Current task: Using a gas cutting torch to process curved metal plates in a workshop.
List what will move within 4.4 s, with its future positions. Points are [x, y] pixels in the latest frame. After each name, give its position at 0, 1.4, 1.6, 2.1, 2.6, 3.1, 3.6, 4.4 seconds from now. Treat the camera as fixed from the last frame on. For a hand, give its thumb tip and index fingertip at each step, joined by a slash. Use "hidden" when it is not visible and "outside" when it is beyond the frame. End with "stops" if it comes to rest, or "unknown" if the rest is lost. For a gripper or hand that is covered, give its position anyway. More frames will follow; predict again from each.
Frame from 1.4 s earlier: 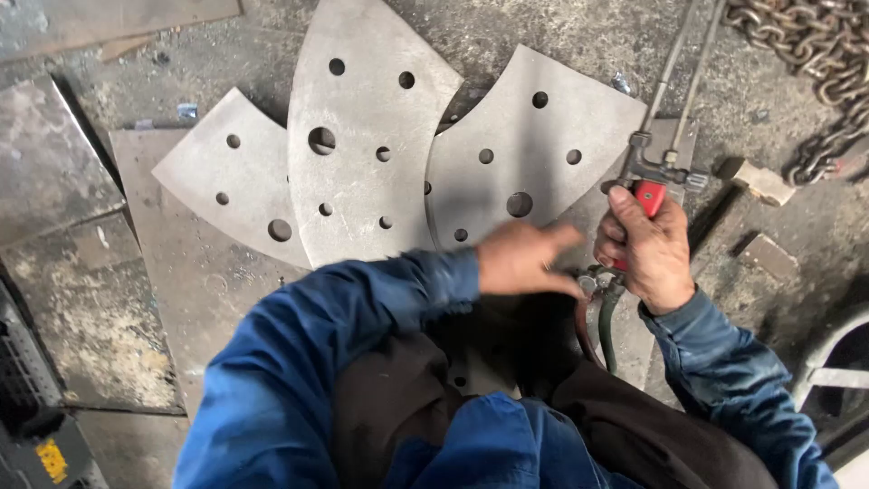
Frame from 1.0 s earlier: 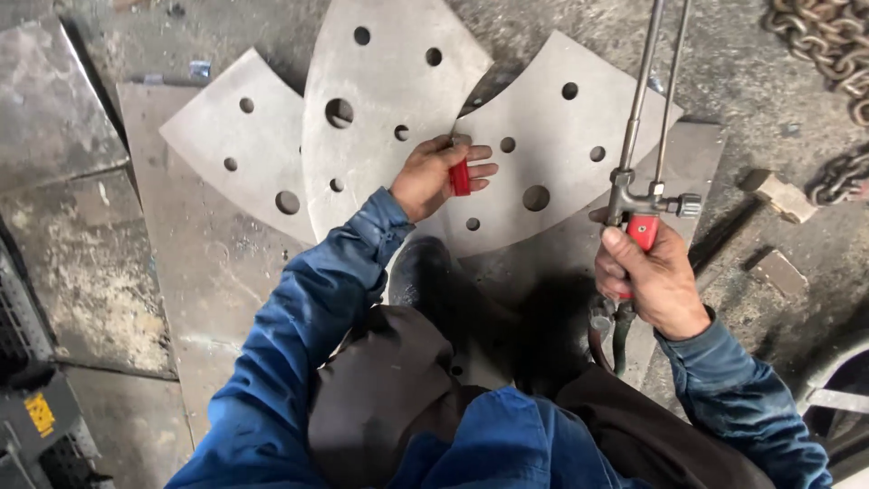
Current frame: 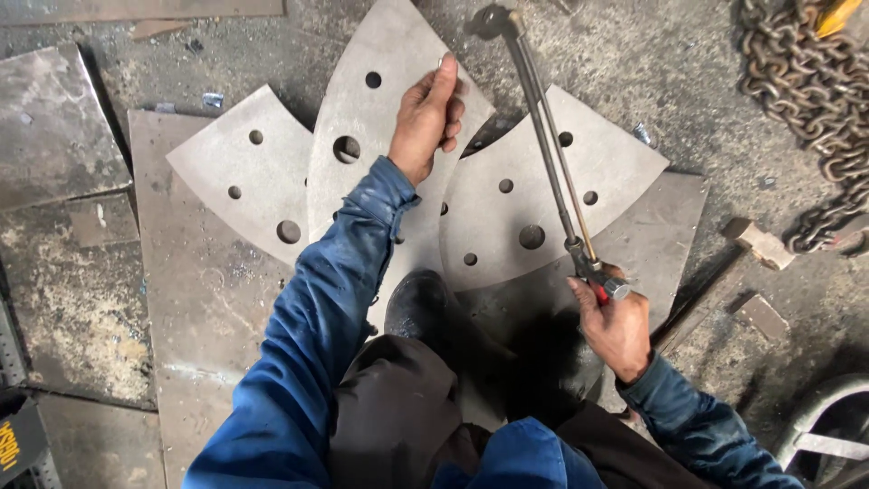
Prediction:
gas cutting torch with red handle: [588, 266] [592, 245] [586, 244] [553, 238] [552, 237] [552, 236] [553, 237] [585, 242]
red cigarette lighter: hidden [560, 312] [560, 314] [548, 311] [543, 310] [542, 312] [541, 314] [535, 203]
left hand: [453, 66]/[462, 94] [583, 340]/[553, 318] [581, 336]/[551, 322] [564, 329]/[554, 322] [563, 328]/[543, 324] [562, 330]/[540, 328] [562, 333]/[539, 328] [573, 207]/[552, 194]
right hand: [575, 281]/[585, 271] [567, 261]/[579, 267] [568, 258]/[580, 277] [539, 258]/[563, 256] [540, 257]/[561, 256] [541, 255]/[551, 253] [541, 257]/[551, 255] [555, 262]/[573, 268]

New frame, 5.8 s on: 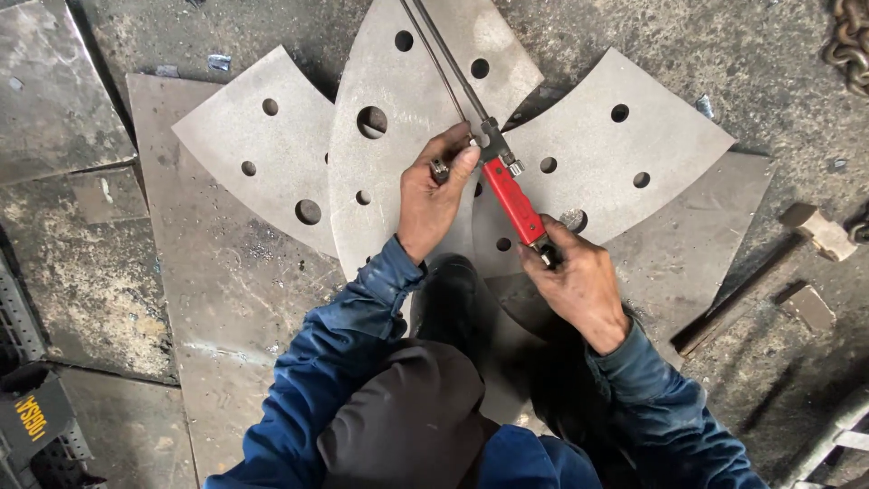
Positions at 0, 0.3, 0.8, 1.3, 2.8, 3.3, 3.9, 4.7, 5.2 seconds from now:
gas cutting torch with red handle: [494, 144] [494, 138] [493, 136] [491, 136] [624, 127] [488, 157] [490, 152] stops
red cigarette lighter: [439, 171] [450, 170] [448, 169] [446, 167] hidden [424, 200] hidden hidden hidden
left hand: [472, 157]/[465, 129] [487, 161]/[475, 131] [482, 158]/[471, 130] [479, 155]/[469, 130] outside [457, 189]/[444, 165] [517, 183]/[513, 193] [511, 173]/[508, 188] [502, 173]/[496, 185]
right hand: [523, 251]/[533, 216] [517, 247]/[533, 211] [514, 242]/[532, 209] [512, 242]/[534, 211] [597, 247]/[617, 209] [512, 257]/[528, 223] stops

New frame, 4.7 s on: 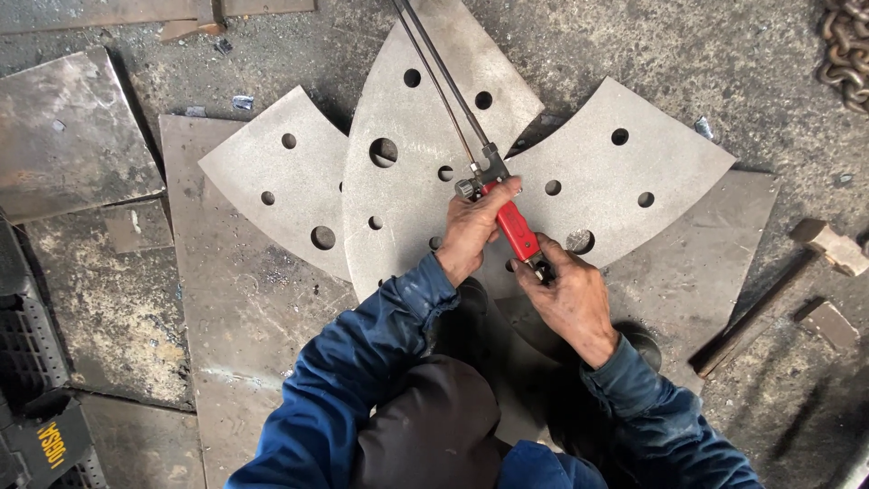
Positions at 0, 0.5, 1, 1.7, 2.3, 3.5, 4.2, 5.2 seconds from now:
left hand: [515, 187]/[512, 202] [505, 187]/[501, 200] [477, 183]/[471, 174] [473, 182]/[472, 180] [470, 179]/[469, 186] [477, 180]/[471, 181] [474, 178]/[468, 187] [472, 177]/[468, 189]

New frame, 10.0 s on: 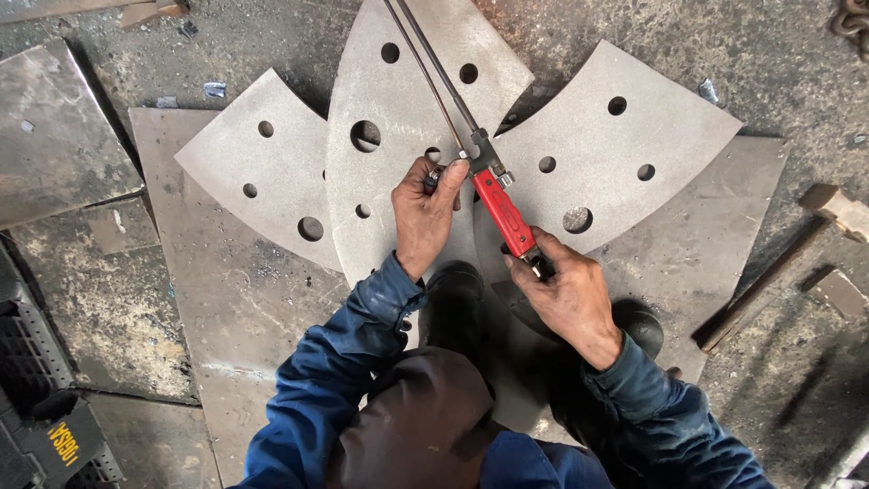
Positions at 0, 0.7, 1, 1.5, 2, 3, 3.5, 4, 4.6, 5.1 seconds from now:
left hand: [460, 169]/[452, 189] [463, 171]/[452, 191] [463, 173]/[451, 194] [465, 173]/[454, 194] [465, 175]/[455, 194] [466, 175]/[458, 195] [462, 167]/[452, 178] [467, 167]/[454, 158] [504, 244]/[515, 237] [506, 250]/[522, 241]

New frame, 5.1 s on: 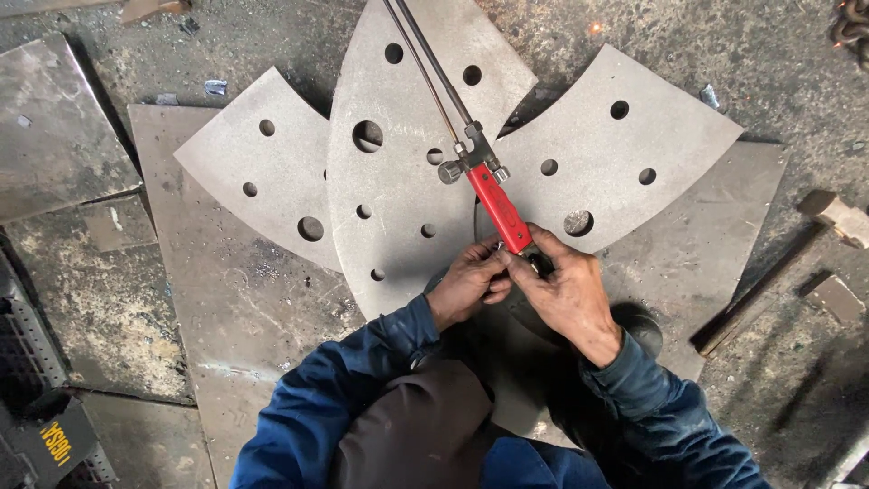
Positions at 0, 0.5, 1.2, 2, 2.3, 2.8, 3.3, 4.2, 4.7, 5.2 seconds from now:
left hand: [508, 252]/[524, 243] [490, 233]/[502, 227] [492, 183]/[495, 196] [461, 181]/[450, 167] [463, 172]/[452, 155] [466, 171]/[458, 154] [465, 169]/[453, 162] [462, 169]/[454, 166] stops

